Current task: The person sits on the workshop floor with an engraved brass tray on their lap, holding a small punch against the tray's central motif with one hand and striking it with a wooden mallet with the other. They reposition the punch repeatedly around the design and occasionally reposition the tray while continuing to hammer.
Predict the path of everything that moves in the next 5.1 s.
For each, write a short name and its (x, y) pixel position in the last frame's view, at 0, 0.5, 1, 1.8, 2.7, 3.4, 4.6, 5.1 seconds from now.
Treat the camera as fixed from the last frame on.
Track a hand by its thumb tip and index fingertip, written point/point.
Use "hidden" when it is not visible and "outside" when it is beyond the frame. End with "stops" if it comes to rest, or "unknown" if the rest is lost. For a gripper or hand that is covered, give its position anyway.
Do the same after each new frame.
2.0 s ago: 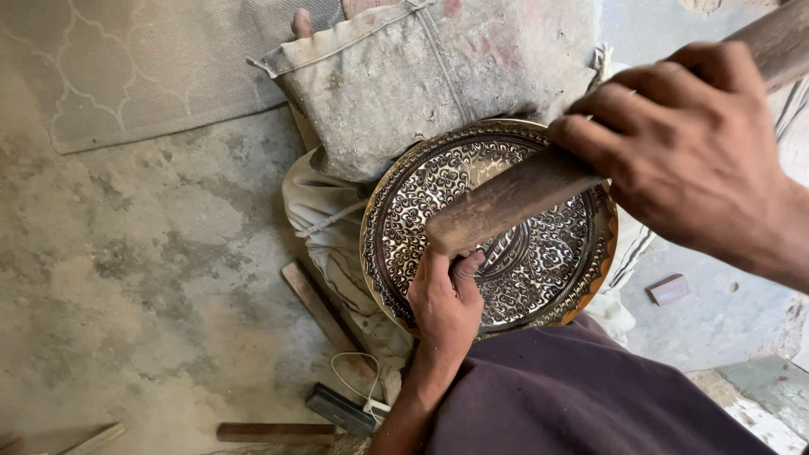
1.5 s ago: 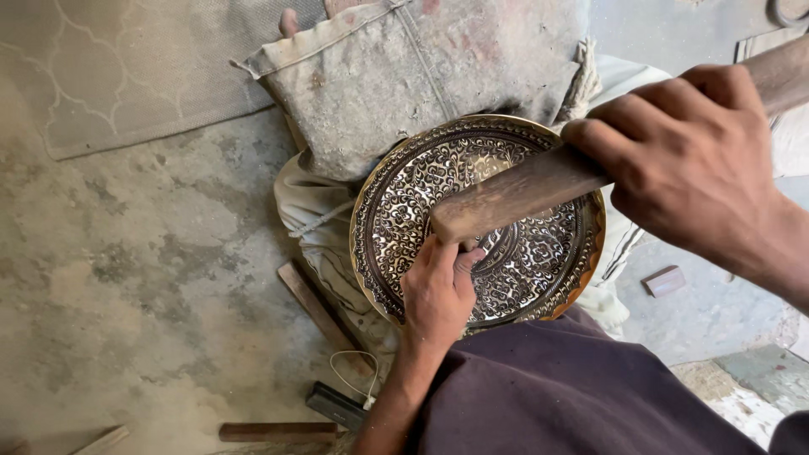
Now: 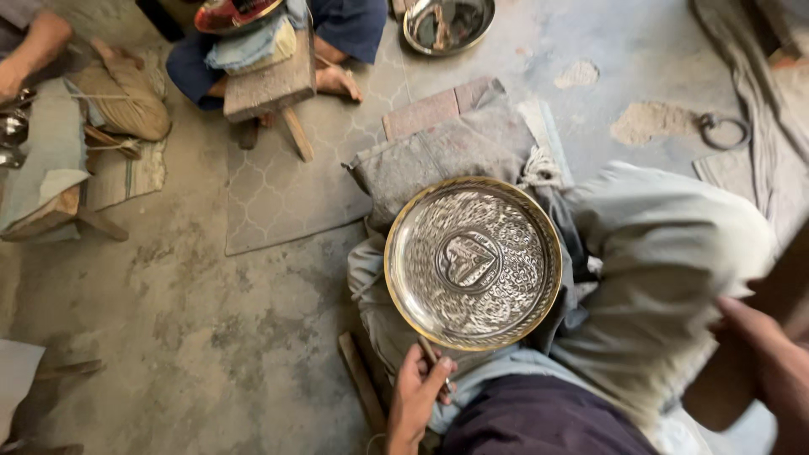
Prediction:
round engraved brass tray: (473, 263) (464, 267) (465, 266) (463, 238) stops
long wooden bar mallet: (766, 331) (742, 350) (721, 367) (657, 168) (526, 161) (542, 166) (578, 137) (552, 150)
small metal punch: (436, 363) (362, 295) (418, 355) (441, 158) (461, 157) (454, 160) (449, 176) (441, 173)
left hand: (442, 357)/(438, 354) (371, 292)/(367, 285) (431, 345)/(425, 345) (448, 168)/(443, 157) (453, 164)/(463, 144) (450, 168)/(454, 153) (442, 185)/(444, 172) (432, 181)/(440, 167)
right hand: (721, 303)/(724, 298) (518, 240)/(523, 245) (712, 277)/(701, 285) (633, 170)/(639, 166) (527, 186)/(550, 158) (558, 183)/(564, 155) (554, 174)/(563, 162) (557, 181)/(557, 157)

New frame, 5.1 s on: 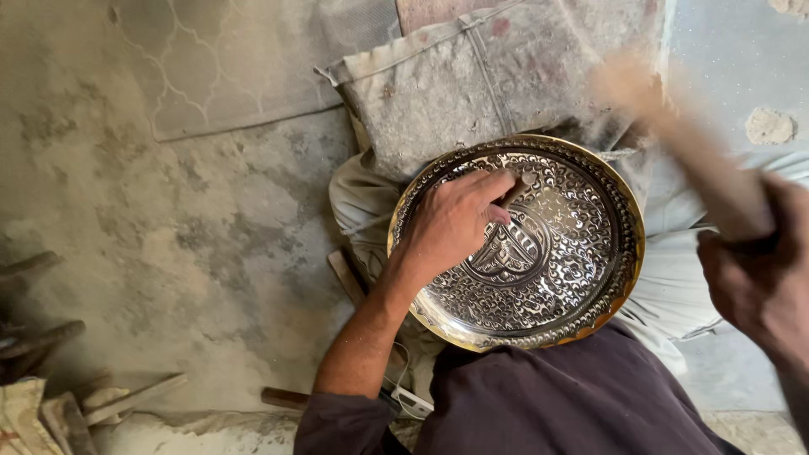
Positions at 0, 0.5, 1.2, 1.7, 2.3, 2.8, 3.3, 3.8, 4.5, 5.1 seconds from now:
long wooden bar mallet: (714, 177) (643, 210) (753, 134) (660, 189) (671, 191) (599, 230) (607, 209) (633, 190) (593, 169) (533, 206)
small metal punch: (513, 193) (500, 202) (499, 200) (492, 207) (493, 210) (490, 217) (487, 225) (480, 225) (469, 226) (462, 235)
left hand: (494, 202)/(514, 183) (490, 206)/(504, 185) (481, 209)/(494, 196) (473, 214)/(490, 196) (475, 220)/(494, 201) (480, 226)/(489, 208) (482, 229)/(480, 214) (468, 238)/(482, 209) (458, 241)/(467, 212) (454, 240)/(461, 219)
right hand: (700, 240)/(719, 195) (706, 238)/(702, 190) (690, 229)/(727, 177) (682, 233)/(692, 186) (679, 236)/(682, 193) (661, 255)/(649, 200) (660, 258)/(673, 198) (642, 253)/(664, 199) (631, 233)/(621, 175) (602, 218)/(586, 173)

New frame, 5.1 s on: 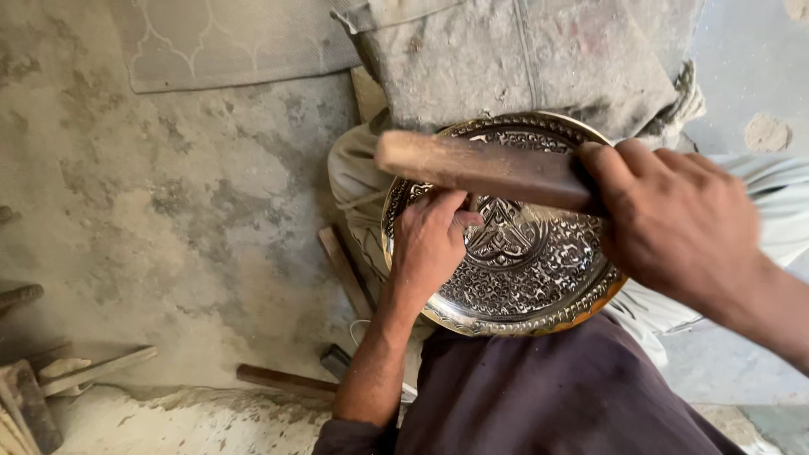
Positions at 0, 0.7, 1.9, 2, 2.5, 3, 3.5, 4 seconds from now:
long wooden bar mallet: (550, 179) (542, 179) (502, 113) (513, 164) (478, 154) (456, 140) (433, 161) (530, 186)
small metal punch: (473, 206) (462, 208) (437, 207) (437, 210) (428, 209) (421, 211) (417, 218) hidden
left hand: (464, 211)/(474, 189) (452, 213)/(463, 184) (448, 207)/(434, 207) (442, 209)/(432, 206) (436, 212)/(428, 215) (433, 209)/(424, 216) (431, 215)/(421, 221) (421, 234)/(411, 233)
right hand: (620, 196)/(609, 148) (601, 180)/(593, 148) (570, 167)/(546, 106) (567, 163)/(541, 122) (545, 144)/(520, 102) (521, 156)/(498, 111) (493, 162)/(470, 123) (578, 185)/(547, 155)

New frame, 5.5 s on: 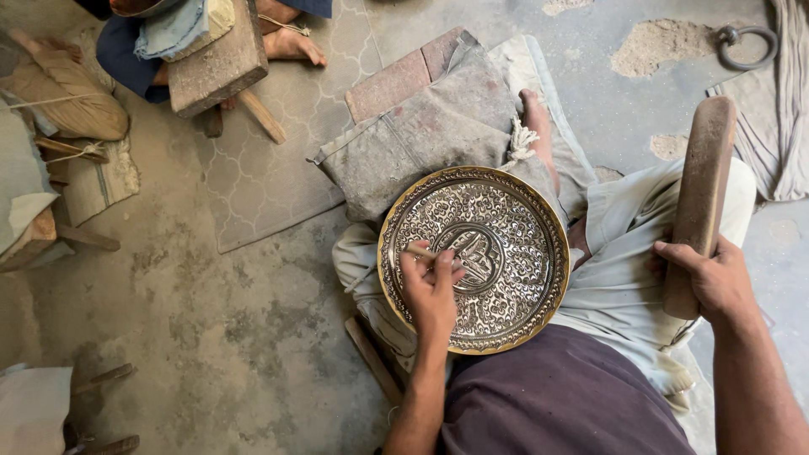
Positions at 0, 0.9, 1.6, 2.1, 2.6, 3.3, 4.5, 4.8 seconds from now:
long wooden bar mallet: (699, 209) (520, 115) (537, 121) (499, 123) (523, 114) (499, 115) (563, 145) (559, 148)
small metal punch: (434, 258) hidden hidden (446, 218) (447, 216) (452, 211) (468, 208) (469, 208)
left hand: (445, 255)/(430, 246) (464, 214)/(460, 220) (469, 217)/(464, 217) (461, 214)/(453, 215) (462, 214)/(457, 215) (464, 209)/(459, 213) (479, 209)/(475, 206) (479, 212)/(473, 211)
right hand: (655, 238)/(659, 235) (506, 129)/(482, 112) (528, 131)/(501, 116) (524, 132)/(507, 101) (515, 120)/(496, 108) (505, 127)/(487, 99) (578, 144)/(549, 129) (577, 150)/(547, 127)

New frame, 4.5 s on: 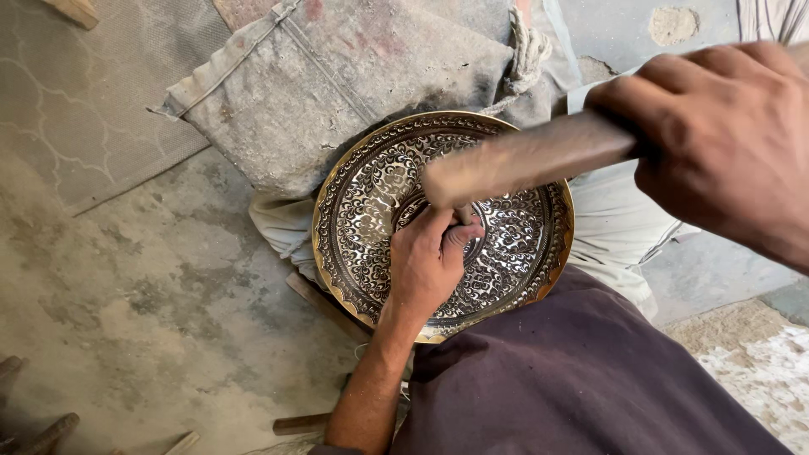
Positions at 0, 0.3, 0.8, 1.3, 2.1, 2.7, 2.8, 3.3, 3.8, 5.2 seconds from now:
round engraved brass tray: (442, 227) (442, 227) (442, 227) (442, 227) (442, 227) (442, 227) (442, 227) (442, 227) (450, 255) (471, 223)
long wooden bar mallet: (619, 130) (616, 137) (630, 154) (630, 169) (641, 210) (701, 197) (645, 238) (632, 251) (683, 206) (691, 233)
small metal punch: (463, 216) (462, 213) (471, 224) (478, 226) (487, 242) (498, 245) (492, 256) (490, 264) (280, 243) (388, 376)
left hand: (481, 221)/(472, 210) (480, 223)/(467, 215) (478, 227)/(475, 219) (483, 229)/(486, 212) (480, 246)/(501, 219) (481, 250)/(495, 238) (479, 249)/(504, 241) (479, 256)/(496, 256) (304, 247)/(281, 231) (409, 379)/(399, 378)
right hand: (643, 128)/(602, 100) (643, 141)/(602, 99) (658, 163)/(623, 127) (658, 182)/(633, 143) (657, 222)/(645, 183) (647, 241)/(669, 199) (666, 244)/(648, 216) (642, 261)/(635, 233) (640, 223)/(666, 206) (651, 248)/(671, 234)

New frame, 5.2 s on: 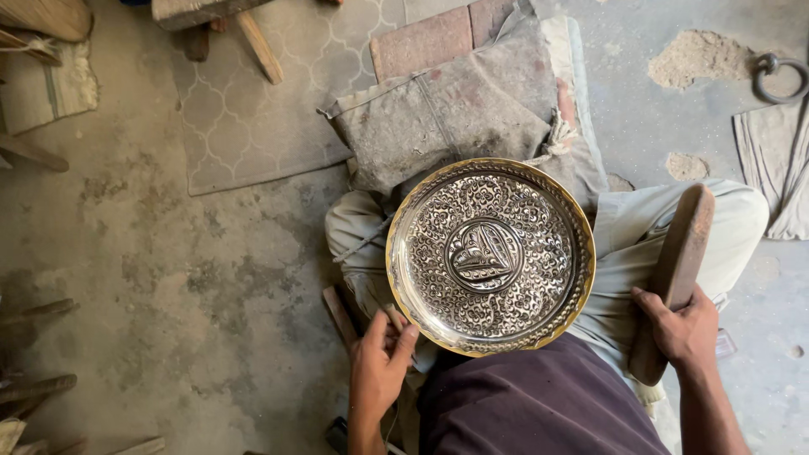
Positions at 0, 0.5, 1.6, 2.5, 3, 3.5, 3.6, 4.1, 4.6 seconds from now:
long wooden bar mallet: (673, 284) (664, 270) (612, 226) (606, 219) (599, 173) (562, 183) (592, 163) (572, 157) (515, 159)
small metal punch: (397, 320) (461, 201) (485, 205) (468, 199) (455, 199) (446, 197) (446, 196) (439, 196) (427, 198)
left hand: (413, 325)/(404, 329) (472, 217)/(462, 195) (470, 211)/(483, 198) (450, 206)/(467, 193) (441, 205)/(453, 196) (434, 205)/(443, 195) (433, 205)/(442, 196) (427, 205)/(437, 193) (428, 208)/(424, 190)
right hand: (637, 289)/(658, 289) (634, 293)/(656, 283) (598, 249)/(625, 206) (589, 245)/(620, 205) (576, 203)/(608, 176) (579, 203)/(569, 160) (573, 203)/(601, 173) (565, 185)/(576, 145) (550, 165)/(520, 128)

